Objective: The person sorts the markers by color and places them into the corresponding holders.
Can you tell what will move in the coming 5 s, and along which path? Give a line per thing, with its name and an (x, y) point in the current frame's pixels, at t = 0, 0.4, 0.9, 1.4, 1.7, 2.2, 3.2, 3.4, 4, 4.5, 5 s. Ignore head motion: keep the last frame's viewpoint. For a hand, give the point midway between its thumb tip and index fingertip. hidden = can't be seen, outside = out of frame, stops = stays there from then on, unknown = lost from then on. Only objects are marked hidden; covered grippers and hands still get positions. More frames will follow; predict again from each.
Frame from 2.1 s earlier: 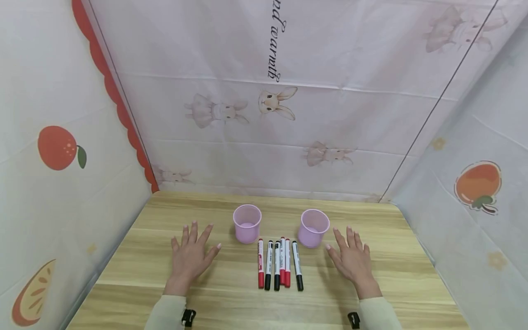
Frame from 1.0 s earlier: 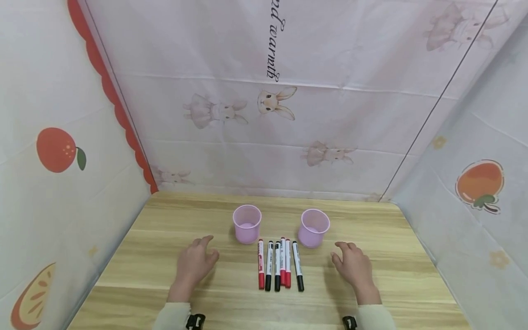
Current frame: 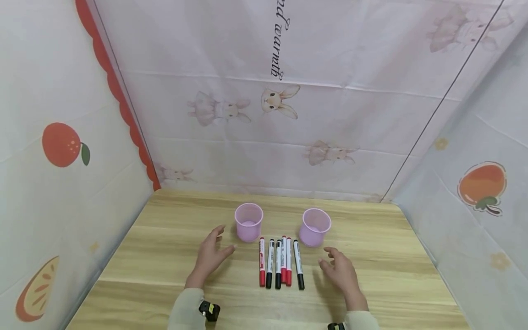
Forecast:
left hand: (226, 235) (230, 231) (229, 228) (232, 224) (234, 222) (238, 221) (241, 219) stops
right hand: (318, 254) (313, 255) (307, 256) (298, 254) (293, 253) (288, 251) stops

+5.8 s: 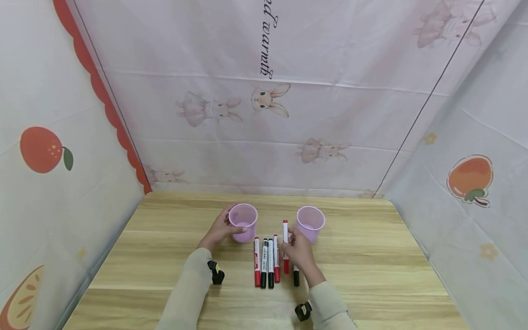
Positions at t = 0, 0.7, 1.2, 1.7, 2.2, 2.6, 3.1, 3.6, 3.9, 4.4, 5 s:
red-capped white marker: (285, 247) (285, 241) (283, 232) (276, 225) (276, 219) (273, 211) (267, 209) (261, 214) (258, 216) (253, 218) (252, 220)
right hand: (282, 237) (283, 234) (281, 228) (275, 221) (274, 215) (274, 209) (267, 208) (262, 214) (259, 216) (254, 216) (253, 219)

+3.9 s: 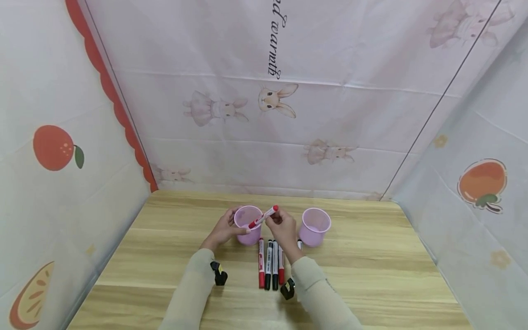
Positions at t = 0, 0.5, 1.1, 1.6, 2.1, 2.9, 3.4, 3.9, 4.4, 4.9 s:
right hand: (264, 217) (259, 217) (258, 220) (258, 220) (258, 219) (263, 237) (266, 243) (273, 249) (275, 255) (277, 257)

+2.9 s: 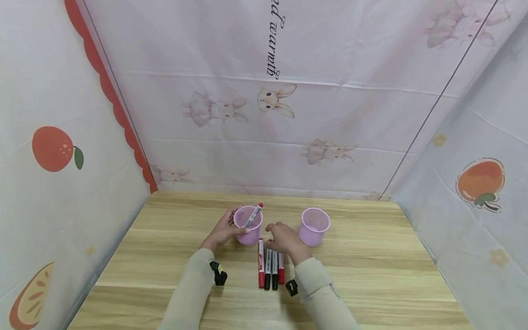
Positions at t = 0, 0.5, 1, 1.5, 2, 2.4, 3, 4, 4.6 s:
red-capped white marker: (280, 261) (280, 261) (280, 261) (282, 261) (287, 263) (287, 262) (287, 259) (287, 247) (286, 241)
right hand: (262, 236) (266, 243) (273, 249) (274, 254) (277, 257) (277, 255) (278, 250) (279, 236) (280, 228)

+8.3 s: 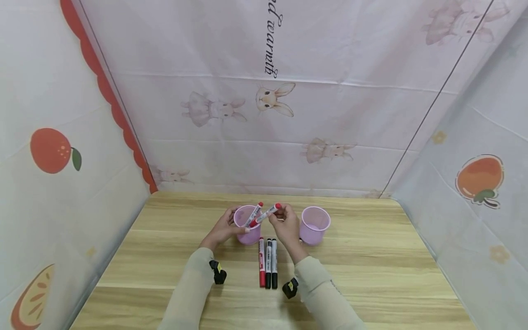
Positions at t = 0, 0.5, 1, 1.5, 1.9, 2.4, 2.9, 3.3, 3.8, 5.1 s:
red-capped white marker: (266, 215) (261, 216) (259, 219) (256, 220) (255, 222) (253, 227) stops
right hand: (268, 211) (263, 212) (261, 215) (259, 217) (259, 218) (262, 221) (260, 229) (259, 239) (258, 242) (250, 256)

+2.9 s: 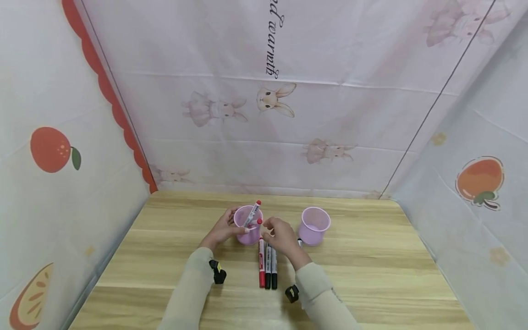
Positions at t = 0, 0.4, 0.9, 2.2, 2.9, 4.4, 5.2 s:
red-capped white marker with red label: (262, 263) (262, 263) (262, 263) (262, 263) (258, 261) (262, 261) (273, 254)
right hand: (260, 229) (260, 239) (258, 243) (250, 257) (252, 258) (258, 254) (269, 246)

